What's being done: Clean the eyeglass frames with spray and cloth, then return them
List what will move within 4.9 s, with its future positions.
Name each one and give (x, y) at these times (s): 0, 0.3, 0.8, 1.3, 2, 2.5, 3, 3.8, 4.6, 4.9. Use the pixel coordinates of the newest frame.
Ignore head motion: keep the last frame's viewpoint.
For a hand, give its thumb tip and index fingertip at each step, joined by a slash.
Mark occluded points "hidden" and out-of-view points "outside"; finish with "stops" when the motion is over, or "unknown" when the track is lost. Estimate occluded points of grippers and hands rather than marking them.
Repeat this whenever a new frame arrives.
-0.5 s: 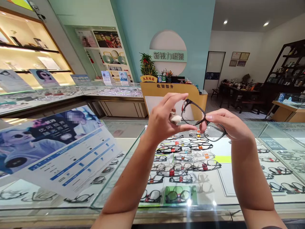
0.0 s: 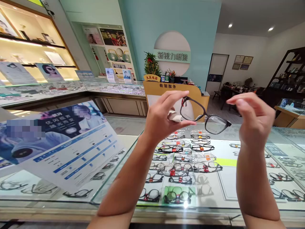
dark-framed eyeglasses with clear temples: (205, 115) (192, 95) (192, 95) (193, 96) (193, 99) (192, 99) (191, 97) (190, 99) (194, 95) (198, 98)
beige cleaning cloth: (174, 116) (159, 110) (160, 111) (164, 110) (169, 112) (166, 111) (162, 113) (159, 113) (167, 110) (174, 115)
left hand: (199, 124)/(188, 95) (186, 106)/(161, 79) (187, 105)/(165, 83) (186, 106)/(169, 87) (190, 109)/(173, 90) (186, 108)/(173, 87) (184, 104)/(170, 91) (180, 108)/(170, 89) (186, 106)/(168, 83) (193, 108)/(175, 88)
right hand: (232, 102)/(225, 107) (223, 109)/(224, 88) (209, 108)/(218, 86) (209, 106)/(214, 91) (208, 108)/(210, 95) (204, 110)/(205, 96) (203, 107)/(210, 92) (199, 110)/(211, 88) (210, 102)/(216, 85) (216, 98)/(216, 86)

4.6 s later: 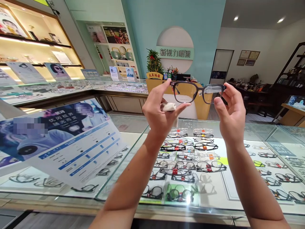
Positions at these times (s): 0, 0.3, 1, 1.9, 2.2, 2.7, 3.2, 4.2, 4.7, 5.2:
dark-framed eyeglasses with clear temples: (198, 92) (203, 95) (200, 94) (196, 91) (196, 93) (199, 96) stops
beige cleaning cloth: (169, 108) (177, 113) (173, 110) (171, 117) (171, 113) (172, 113) (173, 112) (175, 118) (176, 121) (174, 124)
left hand: (189, 103)/(170, 79) (197, 106)/(178, 85) (193, 105)/(175, 82) (184, 106)/(171, 80) (185, 108)/(167, 79) (188, 111)/(171, 80) (191, 116)/(174, 80) (194, 117)/(173, 81) (196, 118)/(174, 89) (188, 111)/(173, 85)
right hand: (215, 100)/(222, 80) (222, 95)/(222, 82) (223, 95)/(216, 85) (226, 97)/(223, 87) (229, 94)/(224, 88) (229, 92)/(225, 91) (232, 91)/(225, 90) (230, 92)/(223, 92) (226, 93)/(220, 95) (226, 94)/(220, 98)

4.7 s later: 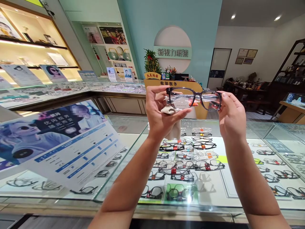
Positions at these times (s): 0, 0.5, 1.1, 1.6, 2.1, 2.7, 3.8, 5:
dark-framed eyeglasses with clear temples: (195, 99) (195, 97) (188, 94) (188, 110) (184, 115) (180, 145) hidden hidden
black eyeglasses with red tag: (172, 147) (172, 147) (172, 147) (172, 147) (172, 147) (172, 147) (163, 148) (181, 110)
beige cleaning cloth: (172, 121) (170, 124) (171, 126) (173, 134) (172, 139) (150, 105) (161, 112) (169, 139)
left hand: (192, 117)/(169, 89) (184, 110)/(169, 85) (174, 89)/(189, 93) (187, 96)/(200, 110) (188, 99)/(195, 117) (157, 111)/(154, 110) (166, 119)/(163, 120) (192, 110)/(180, 114)
right hand: (222, 91)/(216, 94) (221, 93)/(216, 97) (206, 109)/(201, 94) (192, 117)/(186, 102) (191, 119)/(184, 114) (182, 144)/(182, 147) (169, 150)/(173, 152) (186, 125)/(179, 107)

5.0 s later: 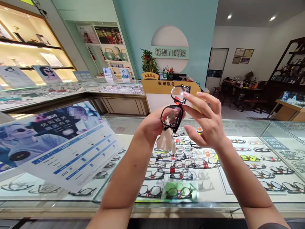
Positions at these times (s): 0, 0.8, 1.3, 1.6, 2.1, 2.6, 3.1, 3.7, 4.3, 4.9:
black eyeglasses with red tag: (175, 109) (193, 113) (194, 107) (197, 104) (198, 101) (216, 93) (222, 90) (225, 92) (208, 98) (170, 115)
beige cleaning cloth: (166, 138) (160, 103) (157, 102) (177, 115) (178, 114) (172, 116) (135, 154) hidden hidden hidden
small white spray bottle: (148, 129) (148, 129) (148, 129) (148, 129) (148, 129) (148, 129) (148, 129) (150, 128) (167, 106) (167, 109)
left hand: (188, 110)/(178, 114) (171, 99)/(171, 99) (166, 99)/(160, 93) (185, 112)/(188, 106) (185, 107)/(185, 107) (185, 116)/(184, 106) (152, 145)/(143, 144) (156, 125)/(153, 127) (159, 86)/(169, 112) (176, 102)/(171, 114)
right hand: (183, 124)/(176, 107) (194, 111)/(197, 115) (196, 105)/(196, 109) (199, 101)/(201, 106) (203, 97)/(198, 100) (219, 89)/(214, 94) (224, 86)/(215, 93) (226, 85)/(216, 90) (207, 95)/(204, 99) (178, 114)/(183, 118)

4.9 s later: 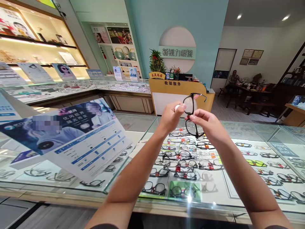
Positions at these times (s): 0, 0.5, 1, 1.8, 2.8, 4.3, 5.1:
black eyeglasses with red tag: (191, 116) (204, 106) (206, 105) (205, 105) (202, 106) (194, 112) (198, 112)
beige cleaning cloth: hidden hidden hidden hidden (143, 145) (181, 119) (188, 119)
small white spray bottle: (178, 109) (190, 118) (173, 122) (160, 125) stops
left hand: (186, 103)/(180, 114) (199, 114)/(186, 122) unknown
right hand: (188, 115)/(192, 118) (203, 103)/(204, 107) (206, 101)/(206, 105) (205, 101)/(206, 107) (201, 104)/(203, 107) (192, 111)/(193, 113) (196, 109)/(197, 113)

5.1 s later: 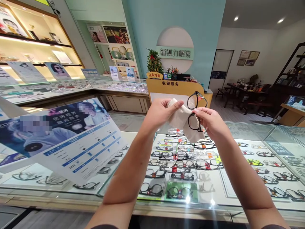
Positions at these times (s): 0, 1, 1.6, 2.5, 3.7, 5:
black eyeglasses with red tag: (194, 111) (200, 105) (200, 104) (205, 100) (194, 114) (194, 113)
beige cleaning cloth: (183, 119) (193, 126) (195, 121) (196, 117) (182, 110) (180, 106)
left hand: (190, 102)/(175, 111) (204, 121)/(195, 121) (206, 118)/(200, 122) (206, 117)/(203, 108) (193, 114)/(189, 108) (177, 89)/(179, 103)
right hand: (191, 109)/(193, 113) (198, 105)/(198, 110) (201, 102)/(198, 107) (204, 100)/(204, 104) (192, 112)/(193, 120) (194, 112)/(193, 117)

